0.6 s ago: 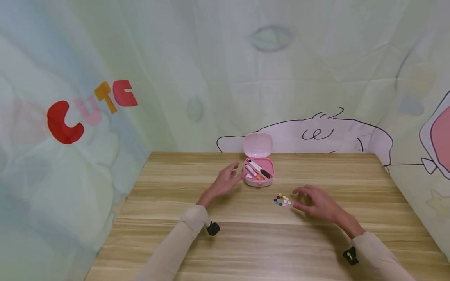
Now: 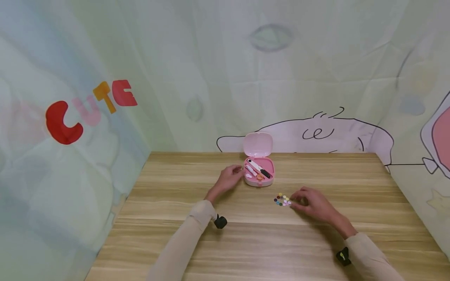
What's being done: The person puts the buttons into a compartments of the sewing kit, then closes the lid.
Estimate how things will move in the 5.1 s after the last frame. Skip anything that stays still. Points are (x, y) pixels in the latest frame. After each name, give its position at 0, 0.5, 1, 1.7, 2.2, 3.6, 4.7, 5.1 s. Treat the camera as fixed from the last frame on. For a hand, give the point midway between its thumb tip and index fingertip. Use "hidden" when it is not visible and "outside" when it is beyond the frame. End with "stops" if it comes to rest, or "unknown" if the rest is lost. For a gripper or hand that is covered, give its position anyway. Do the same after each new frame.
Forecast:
pink button: (290, 203) (289, 203) (290, 203) (291, 198) (286, 183) (268, 158) (268, 168) (268, 168)
right hand: (281, 202) (280, 203) (281, 204) (282, 197) (277, 183) (261, 158) (263, 159) (270, 164)

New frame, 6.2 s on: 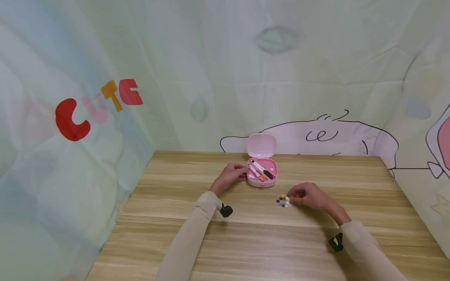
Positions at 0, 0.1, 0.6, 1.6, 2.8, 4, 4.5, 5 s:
cream button: (290, 201) (290, 201) (290, 200) (283, 176) (272, 159) (271, 167) stops
right hand: (280, 197) (280, 198) (280, 199) (274, 175) (263, 158) (271, 168) (272, 185) (272, 193)

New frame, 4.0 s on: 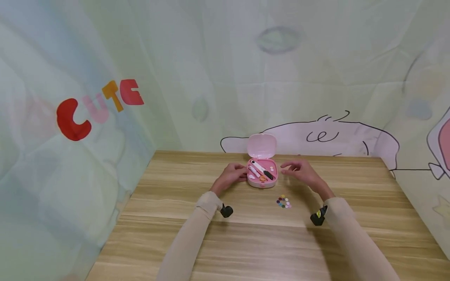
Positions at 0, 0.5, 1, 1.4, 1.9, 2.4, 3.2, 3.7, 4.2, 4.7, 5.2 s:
golden yellow button: (283, 196) (283, 196) (283, 196) (283, 196) (283, 196) (283, 193) (279, 171) (275, 163) (272, 161) (272, 165) (272, 165)
right hand: (272, 169) (273, 186) (272, 194) (273, 194) (274, 194) (274, 190) (270, 170) (267, 161) (265, 157) (265, 158) (269, 164)

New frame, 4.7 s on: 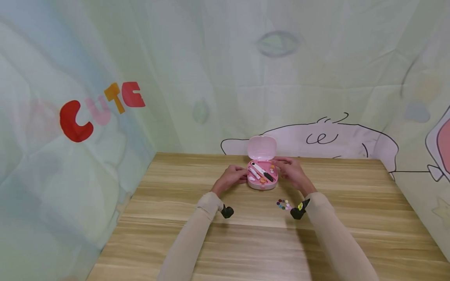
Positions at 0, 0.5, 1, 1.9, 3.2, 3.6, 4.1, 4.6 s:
pale yellow button: (287, 201) (287, 201) (287, 201) (286, 200) (282, 185) (277, 173) (273, 163) (270, 162)
right hand: (264, 159) (269, 165) (272, 181) (277, 199) (272, 185) (267, 173) (263, 162) (261, 160)

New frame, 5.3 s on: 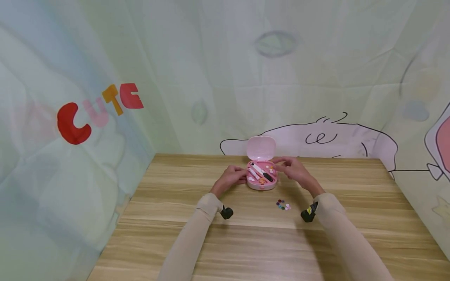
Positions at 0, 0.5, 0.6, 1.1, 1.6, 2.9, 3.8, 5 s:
pink button: (290, 208) (290, 208) (290, 208) (290, 208) (290, 208) (289, 203) (277, 176) (271, 163)
right hand: (264, 164) (273, 175) (275, 179) (279, 200) (278, 206) (281, 201) (269, 175) (261, 162)

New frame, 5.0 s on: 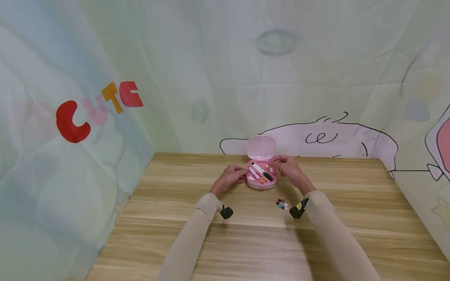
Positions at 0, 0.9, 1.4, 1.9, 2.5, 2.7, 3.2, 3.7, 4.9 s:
white button: (285, 205) (285, 205) (285, 205) (285, 205) (285, 204) (284, 203) (283, 201) (282, 191) (273, 162)
right hand: (261, 162) (268, 170) (272, 189) (276, 201) (276, 204) (275, 204) (276, 199) (271, 189) (266, 160)

